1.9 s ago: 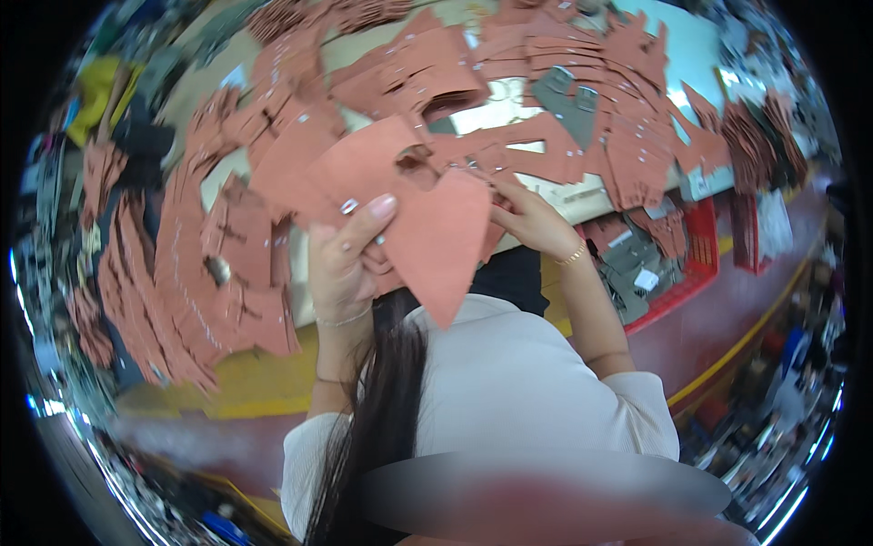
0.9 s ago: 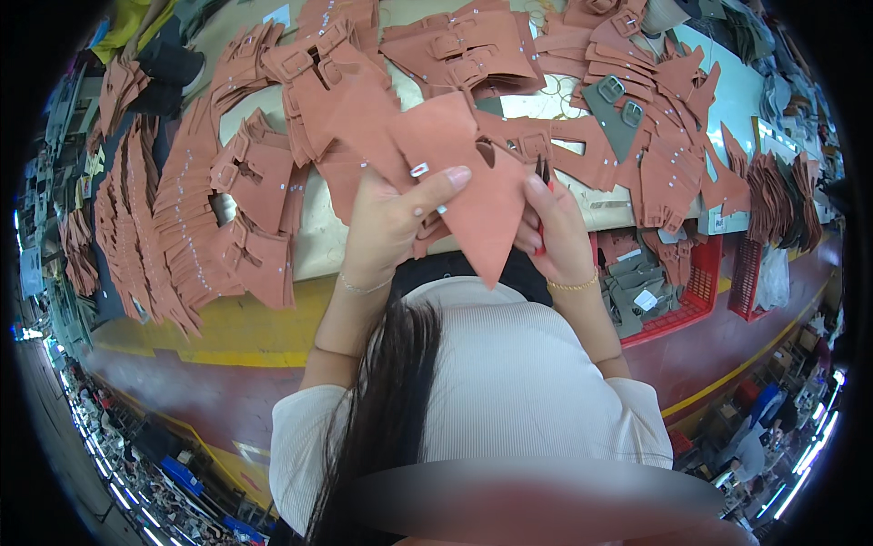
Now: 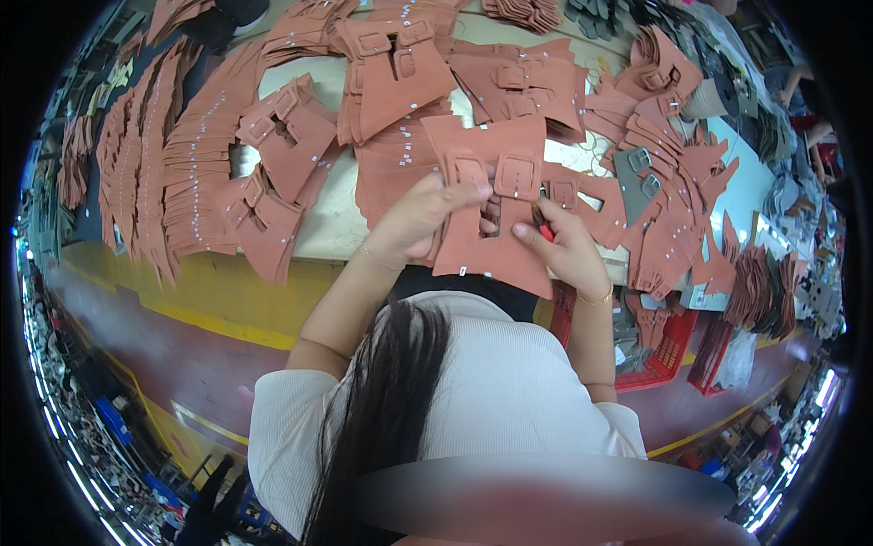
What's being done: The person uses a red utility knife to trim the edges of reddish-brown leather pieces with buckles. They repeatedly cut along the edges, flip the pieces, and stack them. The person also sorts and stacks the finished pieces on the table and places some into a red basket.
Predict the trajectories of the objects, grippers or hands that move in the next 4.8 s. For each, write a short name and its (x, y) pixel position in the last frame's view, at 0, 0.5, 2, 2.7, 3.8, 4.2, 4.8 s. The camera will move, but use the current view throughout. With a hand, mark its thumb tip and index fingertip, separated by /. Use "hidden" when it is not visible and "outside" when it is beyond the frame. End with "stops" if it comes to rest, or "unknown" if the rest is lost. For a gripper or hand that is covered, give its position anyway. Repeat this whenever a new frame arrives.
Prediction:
red thread snips: (544, 227) hidden (328, 122) (447, 207) (655, 247) (576, 212) (619, 226)
small bunch of reddish-brown buckled leather pieces: (491, 202) (514, 248) (273, 133) (284, 126) stops
reddish-brown buckled leather piece: (532, 199) (532, 199) (532, 199) (532, 199) (532, 199) (531, 209) (555, 234)
reddish-brown buckled leather piece: (584, 202) (584, 202) (584, 202) (584, 202) (602, 222) (564, 210) (577, 231)
left hand: (481, 180)/(494, 182) (483, 285)/(502, 257) (181, 220)/(181, 207) (280, 140)/(246, 131) (484, 180)/(493, 193) (522, 200)/(518, 197) (562, 208)/(553, 192)
right hand: (517, 233)/(529, 223) (535, 255)/(525, 215) (298, 118)/(304, 123) (439, 206)/(438, 194) (633, 231)/(640, 230) (560, 205)/(566, 199) (599, 218)/(603, 213)

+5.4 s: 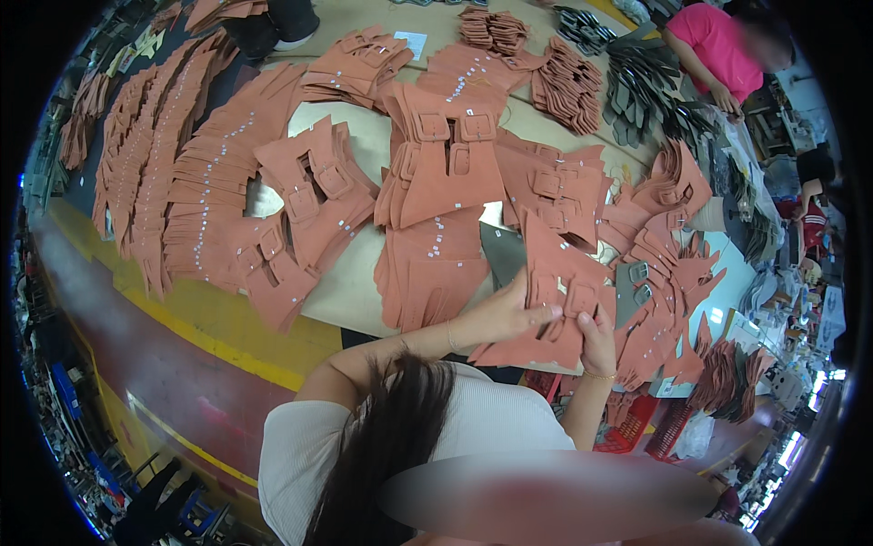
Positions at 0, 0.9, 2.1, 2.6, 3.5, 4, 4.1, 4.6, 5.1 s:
red thread snips: hidden hidden (539, 177) (522, 218) (481, 304) stops
reddish-brown buckled leather piece: (548, 300) (442, 124) hidden hidden hidden hidden hidden hidden hidden
reddish-brown buckled leather piece: (565, 300) (526, 313) (472, 154) (444, 153) (448, 171) (443, 150) stops
left hand: (558, 308)/(552, 262) (437, 170)/(404, 124) (416, 149)/(392, 121) (434, 132)/(409, 119) (415, 109)/(412, 109) (406, 115)/(353, 87) (415, 123)/(354, 82) (573, 185)/(574, 140) (562, 176)/(541, 154)
right hand: (584, 308)/(578, 290) (556, 327)/(547, 310) (506, 177)/(509, 157) (506, 206)/(506, 207) (477, 319)/(490, 291) (488, 322)/(493, 295) (524, 278)/(520, 258) (508, 286)/(514, 283) (482, 317)/(484, 315)

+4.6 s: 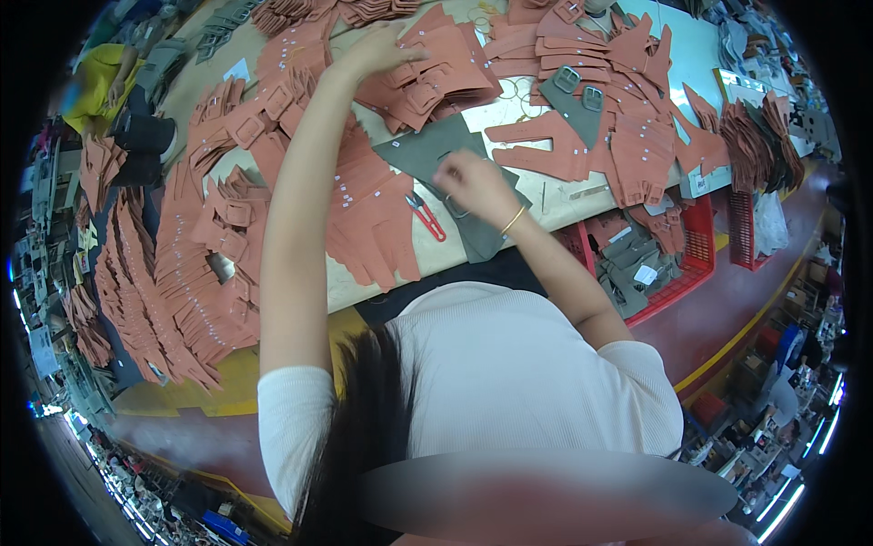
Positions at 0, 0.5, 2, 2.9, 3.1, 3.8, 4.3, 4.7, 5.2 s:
red thread snips: (426, 216) (433, 218) (568, 157) stops
small bunch of reddish-brown buckled leather pieces: (232, 218) (232, 218) (232, 218) (232, 218) (232, 218) (235, 217) (145, 185) (209, 220) (236, 220)
gray-green leather pieces with metal buckles: (447, 177) (447, 177) (479, 177) (423, 233) (392, 273) (361, 294) (360, 281) (365, 288) (366, 291)
stack of reddish-brown buckled leather pieces: (430, 74) (426, 78) (408, 80) stops
left hand: (428, 55)/(404, 23) (427, 57)/(403, 55) (483, 183)/(471, 179) (413, 281)/(402, 257) (394, 305)/(386, 281) (364, 320)/(362, 301) stops
right hand: (439, 181)/(446, 174) (437, 224)/(442, 221) (507, 166)/(506, 157) (426, 135)/(423, 131) (307, 174)/(303, 162) (240, 213)/(232, 182) (160, 174)/(155, 143) (207, 210)/(214, 196) (244, 212)/(237, 187)

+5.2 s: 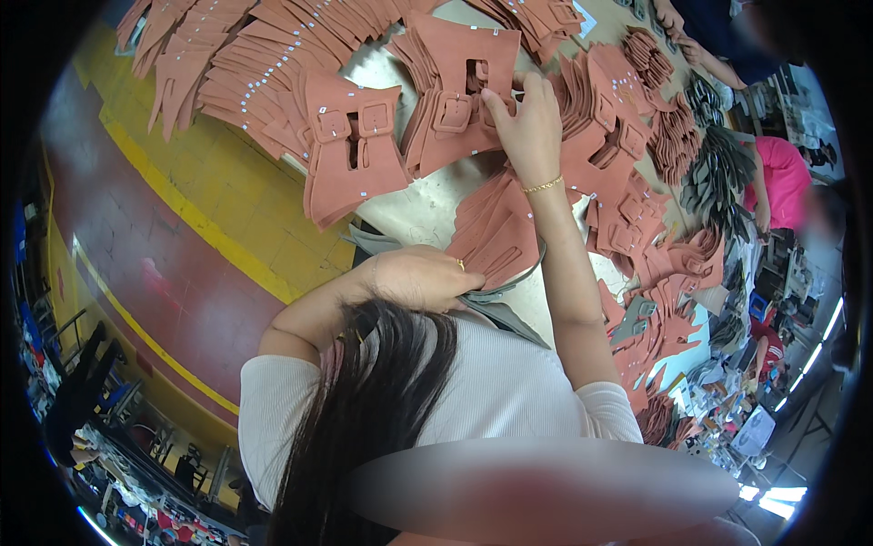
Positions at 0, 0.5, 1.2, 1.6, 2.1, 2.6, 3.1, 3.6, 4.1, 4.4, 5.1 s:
small bunch of reddish-brown buckled leather pieces: (471, 85) (469, 84) (594, 97) (703, 235) (705, 265) (710, 241) (693, 210) (591, 125) (594, 115) (577, 99) (577, 99)
gray-green leather pieces with metal buckles: (491, 296) (493, 294) (495, 286) (537, 220) (478, 93) (463, 95) (459, 84) (453, 89) stops
left hand: (458, 311)/(462, 285) (460, 310)/(457, 285) (468, 313)/(457, 284) (519, 264)/(516, 249) (458, 60)/(438, 40) (466, 80)/(408, 40) (452, 90)/(434, 42) (566, 154)/(555, 85) (600, 128)/(612, 62) (673, 210)/(690, 159) (638, 213)/(613, 186)
right hand: (486, 96)/(514, 80) (482, 90)/(505, 68) (622, 119)/(651, 110) (714, 273)/(733, 274) (709, 308)/(729, 306) (727, 284)/(744, 269) (718, 252)/(739, 235) (630, 141)/(656, 137) (641, 249)/(638, 246) (604, 263)/(596, 254) (626, 241)/(621, 244)

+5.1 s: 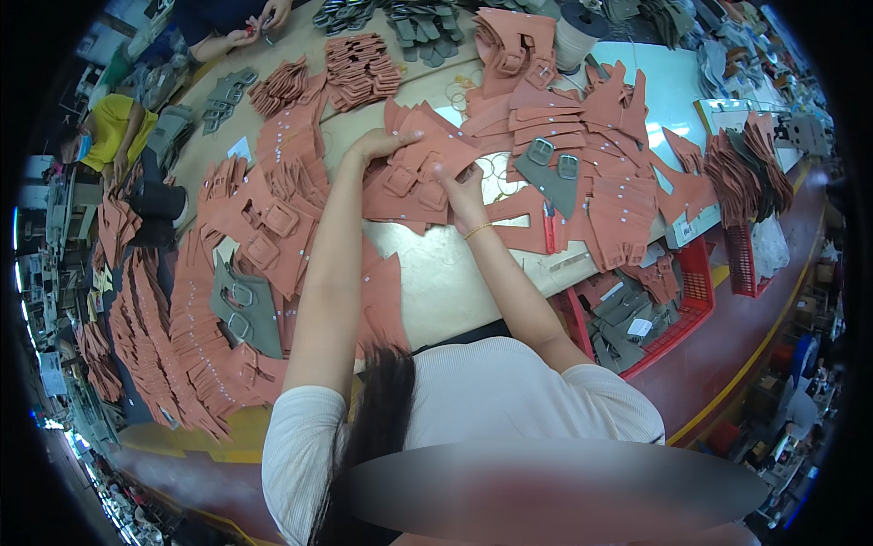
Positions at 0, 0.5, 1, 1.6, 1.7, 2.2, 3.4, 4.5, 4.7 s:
stack of reddish-brown buckled leather pieces: (416, 171) (440, 227) (443, 273) stops
reddish-brown buckled leather piece: (423, 164) (459, 217) (479, 257) (553, 258) (508, 260) (471, 263) (641, 221) (622, 256) (624, 257)
reddish-brown buckled leather piece: hidden hidden hidden (445, 273) (445, 273) (434, 268) (378, 307) (370, 362) (375, 351)
left hand: (421, 135)/(400, 148) (430, 209)/(397, 180) (415, 284)/(411, 270) (424, 289)/(420, 278) (424, 286)/(421, 280) (428, 285)/(423, 281) (368, 293)/(362, 294) (346, 366)/(337, 338) (358, 356)/(339, 348)
right hand: (436, 165)/(459, 159) (484, 199)/(486, 179) (504, 247)/(505, 236) (595, 240)/(586, 230) (551, 239)/(539, 233) (513, 245)/(494, 235) (668, 213)/(686, 178) (679, 279)/(683, 258) (680, 277)/(685, 259)

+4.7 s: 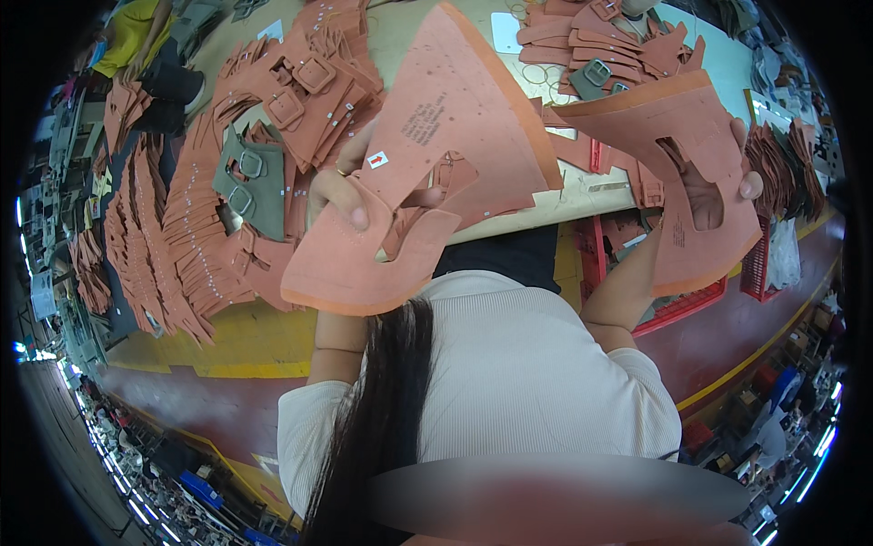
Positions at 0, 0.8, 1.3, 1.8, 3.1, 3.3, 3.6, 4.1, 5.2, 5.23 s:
reddish-brown buckled leather piece: (686, 172) (665, 181) (540, 143) (452, 147) (404, 160) (321, 111) (300, 84) (297, 90) stops
reddish-brown buckled leather piece: (423, 184) (448, 168) (413, 140) (444, 163) (409, 167) (332, 118) (302, 89) hidden hidden hidden
reddish-brown buckled leather piece: (473, 167) (473, 167) (473, 167) (473, 167) (473, 167) (473, 167) (473, 167) (487, 158) (495, 143) (495, 143)
left hand: (386, 213)/(365, 197) (409, 149)/(411, 143) (407, 138)/(410, 125) (422, 149)/(432, 127) (412, 189)/(397, 149) (328, 134)/(320, 102) (290, 76)/(246, 84) (410, 148)/(404, 130) (418, 143)/(428, 122) (414, 141)/(427, 122)
right hand: (739, 206)/(744, 190) (703, 169)/(708, 160) (619, 162)/(615, 147) (503, 138)/(498, 121) (482, 141)/(480, 122) (485, 141)/(483, 125) (510, 142)/(512, 124) (511, 163)/(530, 143) (531, 159)/(533, 122) (533, 160)/(535, 124)

